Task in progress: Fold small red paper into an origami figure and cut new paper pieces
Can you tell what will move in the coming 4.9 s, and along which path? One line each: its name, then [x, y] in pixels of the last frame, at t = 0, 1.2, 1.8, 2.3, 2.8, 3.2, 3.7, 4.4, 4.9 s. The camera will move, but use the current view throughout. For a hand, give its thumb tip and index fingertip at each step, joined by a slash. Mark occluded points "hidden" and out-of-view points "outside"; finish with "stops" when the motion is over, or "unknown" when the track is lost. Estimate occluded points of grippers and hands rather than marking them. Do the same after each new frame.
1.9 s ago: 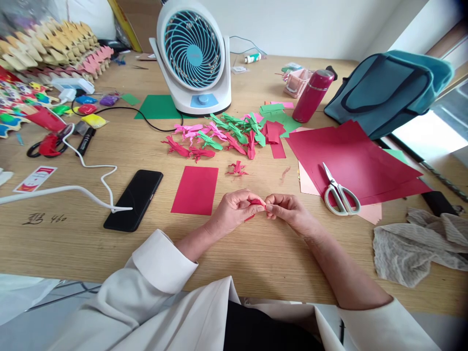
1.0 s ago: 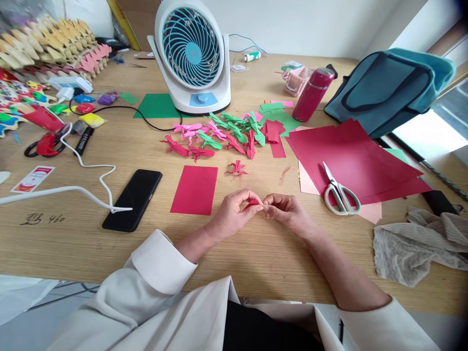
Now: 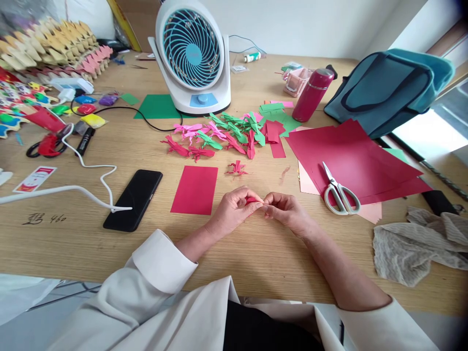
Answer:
left hand: [262, 204]/[261, 205] [262, 205]/[259, 208] [259, 201]/[254, 206] [260, 202]/[256, 207] [260, 203]/[257, 209] [259, 198]/[257, 202] [259, 196]/[255, 188] [259, 197]/[254, 187] [261, 198]/[258, 196]
right hand: [260, 207]/[263, 210] [262, 208]/[266, 213] [260, 203]/[263, 203] [262, 201]/[263, 206] [263, 202]/[264, 208] [253, 208]/[254, 207] [258, 201]/[260, 211] [258, 202]/[262, 206] [259, 201]/[260, 203]

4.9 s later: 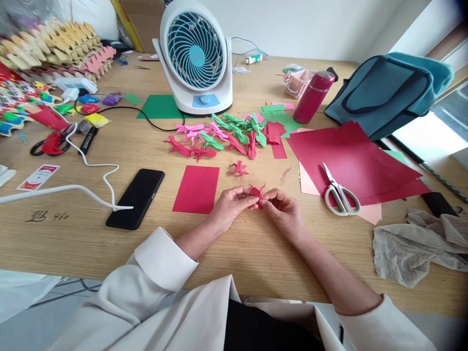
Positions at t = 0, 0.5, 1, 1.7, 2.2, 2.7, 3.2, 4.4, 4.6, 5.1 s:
red folded paper figure: [257, 196] [252, 190] [250, 191] [247, 201] [255, 194] [254, 195] [249, 194] [253, 194] stops
left hand: [262, 198]/[259, 196] [255, 191]/[251, 190] [253, 190]/[248, 192] [251, 197]/[248, 201] [253, 196]/[256, 199] [258, 194]/[256, 197] [256, 191]/[253, 196] [259, 193]/[256, 198] stops
right hand: [260, 201]/[261, 203] [258, 202]/[257, 201] [257, 206]/[256, 209] [263, 197]/[256, 206] [260, 201]/[261, 208] [257, 202]/[259, 208] [256, 214]/[248, 212] [256, 208]/[264, 198] [257, 207]/[263, 196] [256, 206]/[259, 204]

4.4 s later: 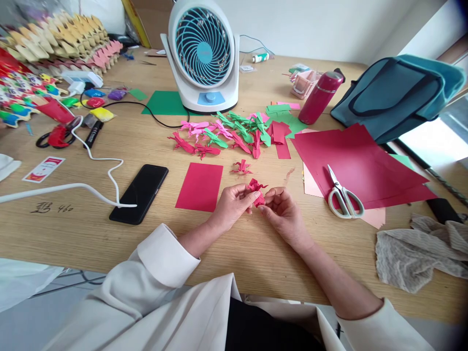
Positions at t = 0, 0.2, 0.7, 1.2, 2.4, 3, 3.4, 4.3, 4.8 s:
left hand: [263, 193]/[259, 197] [264, 194]/[260, 199] [263, 193]/[261, 197] [260, 196]/[255, 194] [252, 203]/[255, 199] [254, 197]/[251, 194] [255, 199]/[252, 195] [259, 198]/[260, 198] [259, 202]/[267, 193]
right hand: [260, 207]/[268, 198] [260, 207]/[267, 196] [260, 205]/[262, 204] [267, 198]/[270, 199] [267, 197]/[270, 198] [264, 201]/[266, 196] [266, 200]/[268, 200] [276, 195]/[271, 195] [266, 202]/[266, 202]

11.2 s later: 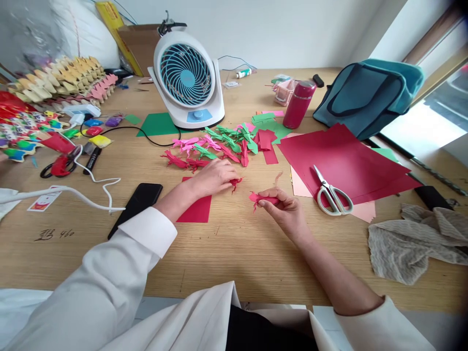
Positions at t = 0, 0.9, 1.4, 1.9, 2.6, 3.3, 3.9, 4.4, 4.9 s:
red folded paper figure: [234, 182] [246, 195] stops
left hand: [233, 184]/[239, 182] [253, 201]/[249, 192] [253, 200]/[250, 193] [253, 201]/[251, 195] [254, 201]/[252, 196] [255, 202]/[253, 197] [250, 197]/[258, 193] [253, 199]/[256, 197] [253, 201]/[254, 200]

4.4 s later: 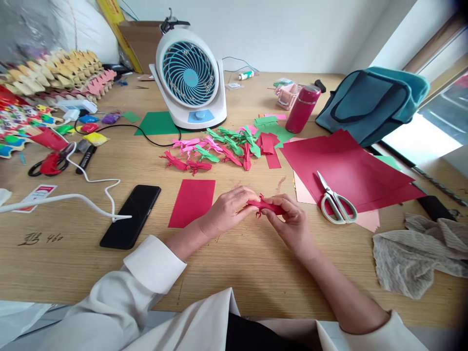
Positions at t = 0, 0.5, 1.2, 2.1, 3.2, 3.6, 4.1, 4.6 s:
red folded paper figure: [269, 208] [268, 209] [268, 208] [268, 209] [265, 209] [263, 209] [263, 206] [247, 186]
red folded paper figure: [253, 204] [251, 205] [251, 203] [251, 204] [250, 206] [249, 203] [250, 201] [237, 180]
left hand: [257, 206]/[261, 204] [258, 209]/[258, 207] [258, 207]/[258, 203] [260, 208]/[261, 205] [257, 208]/[257, 208] [253, 205]/[258, 202] [250, 204]/[257, 191] [235, 221]/[242, 213]
right hand: [265, 210]/[263, 205] [264, 211]/[261, 205] [264, 211]/[265, 206] [263, 212]/[264, 206] [263, 213]/[259, 206] [261, 215]/[260, 205] [262, 210]/[262, 205] [242, 189]/[246, 188]

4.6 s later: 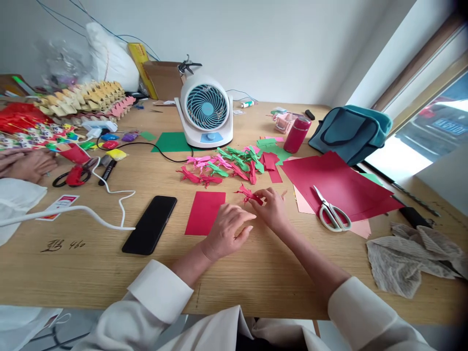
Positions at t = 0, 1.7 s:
red folded paper figure: [254, 197] [241, 183]
red folded paper figure: [245, 192] [234, 178]

